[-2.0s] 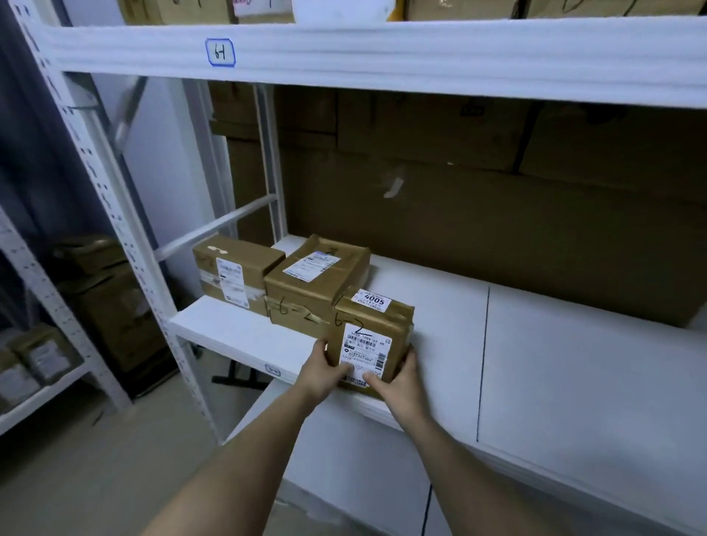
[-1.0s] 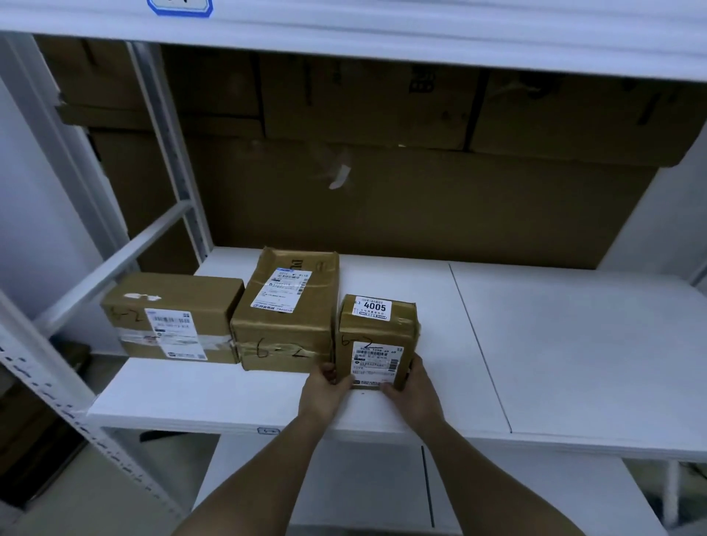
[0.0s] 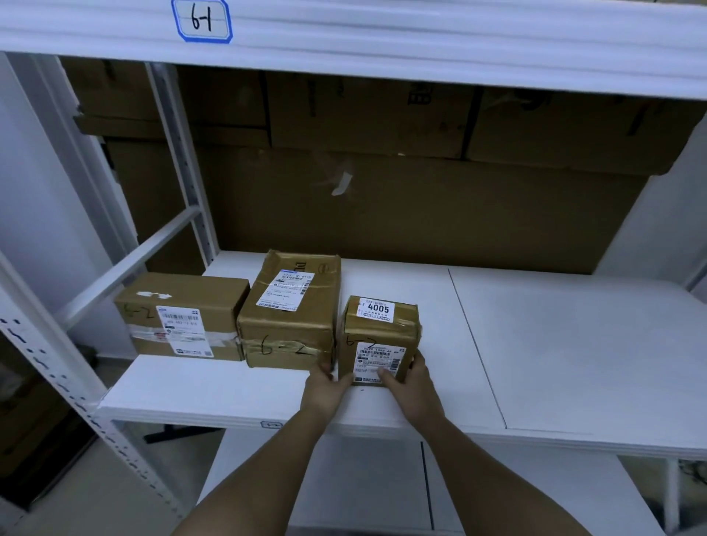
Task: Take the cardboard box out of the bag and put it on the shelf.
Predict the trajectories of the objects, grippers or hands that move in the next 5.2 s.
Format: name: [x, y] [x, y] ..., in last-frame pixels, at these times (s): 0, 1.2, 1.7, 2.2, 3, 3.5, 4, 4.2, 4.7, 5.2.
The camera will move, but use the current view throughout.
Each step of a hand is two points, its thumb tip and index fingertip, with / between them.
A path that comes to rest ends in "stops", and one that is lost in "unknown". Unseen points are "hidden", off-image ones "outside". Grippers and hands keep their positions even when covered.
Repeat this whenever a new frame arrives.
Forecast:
left hand: [356, 371]/[337, 365] [361, 389]/[341, 369] [353, 403]/[338, 396] [513, 466]/[519, 485] outside outside outside outside outside outside/[699, 533]
right hand: [374, 368]/[398, 350] [368, 377]/[399, 355] [390, 396]/[409, 382] [572, 477]/[596, 497] outside outside outside outside outside outside

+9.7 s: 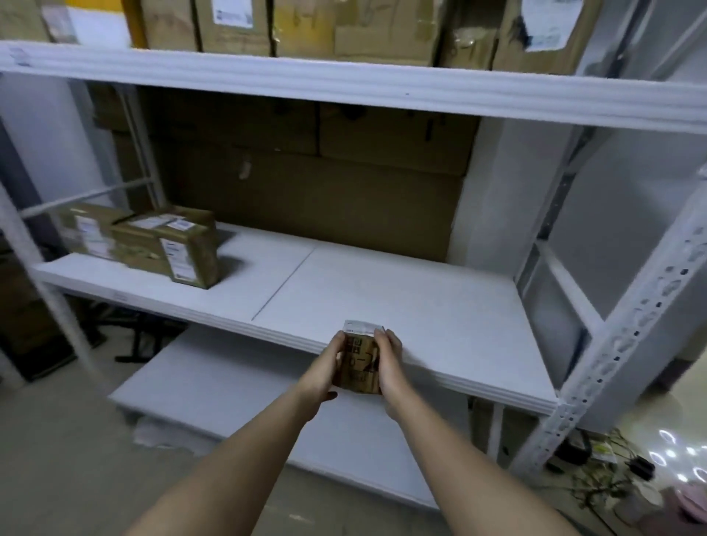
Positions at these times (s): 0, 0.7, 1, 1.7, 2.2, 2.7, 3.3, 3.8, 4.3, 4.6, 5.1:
small cardboard box with 2009 sticker: [360, 357] [194, 300] [205, 278] [224, 265] [234, 265] [230, 263] [230, 264] [230, 264] [230, 264] hidden hidden
left hand: [342, 331]/[361, 347] [178, 284]/[188, 294] [188, 269]/[194, 278] [205, 268]/[210, 273] [198, 280]/[198, 278] [198, 280]/[202, 282] [200, 289]/[196, 291] [255, 309]/[253, 314] [369, 405]/[369, 406] [428, 445]/[425, 446] [502, 464]/[497, 466]
right hand: [376, 333]/[379, 332] [210, 287]/[208, 294] [211, 270]/[218, 288] [224, 274]/[236, 277] [227, 267]/[239, 271] [226, 265]/[236, 271] [240, 266]/[236, 283] [287, 319]/[279, 318] [413, 443]/[406, 444] [469, 490]/[467, 496] [556, 506]/[550, 512]

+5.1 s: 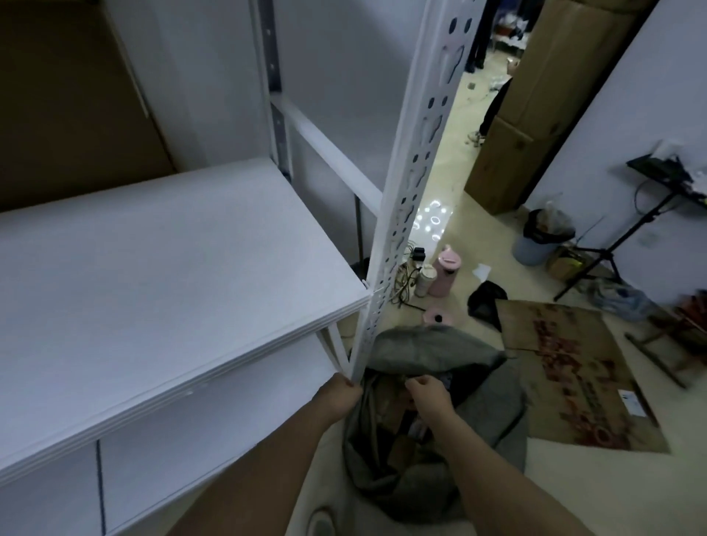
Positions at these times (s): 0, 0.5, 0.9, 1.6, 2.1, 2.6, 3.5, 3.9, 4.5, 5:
cardboard box marked 6-3: [392, 407] [392, 407] [392, 407] [394, 400] [403, 400] [425, 401] [466, 365] [482, 346] [470, 357] [423, 418]
left hand: [357, 390]/[354, 401] [411, 388]/[411, 388] [403, 409]/[403, 410] [382, 410]/[367, 395] [386, 406]/[381, 391] [408, 395]/[398, 387] [486, 371]/[433, 324] [508, 351]/[407, 346] [498, 393]/[437, 356] [440, 474]/[383, 419]
right hand: [407, 382]/[405, 388] [444, 382]/[445, 385] [420, 411]/[421, 412] [393, 409]/[405, 409] [412, 395]/[417, 407] [452, 382]/[443, 393] [523, 336]/[491, 357] [557, 340]/[506, 346] [512, 367]/[501, 357] [451, 378]/[420, 412]

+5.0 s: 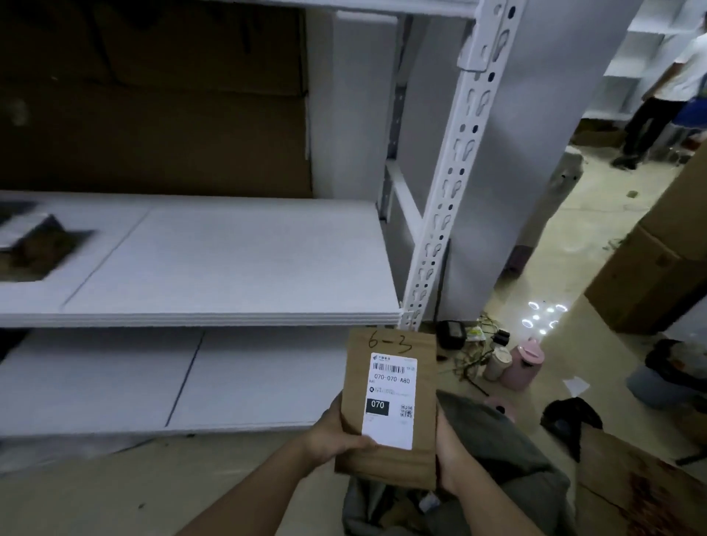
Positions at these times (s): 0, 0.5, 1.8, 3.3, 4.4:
cardboard box marked 6-3: [389, 406] [257, 404] outside outside [5, 366]
left hand: [378, 442]/[359, 393] [196, 404]/[209, 404] outside outside outside
right hand: [428, 392]/[394, 412] [280, 374]/[258, 398] outside outside outside

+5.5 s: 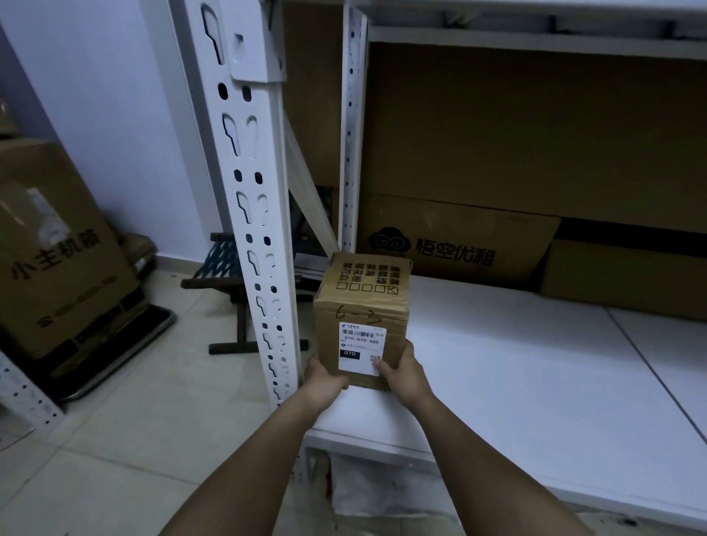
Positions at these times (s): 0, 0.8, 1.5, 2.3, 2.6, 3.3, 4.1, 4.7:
left hand: [344, 385]/[324, 357] [401, 404]/[401, 419] unknown
right hand: [373, 358]/[395, 339] [448, 360]/[451, 368] unknown

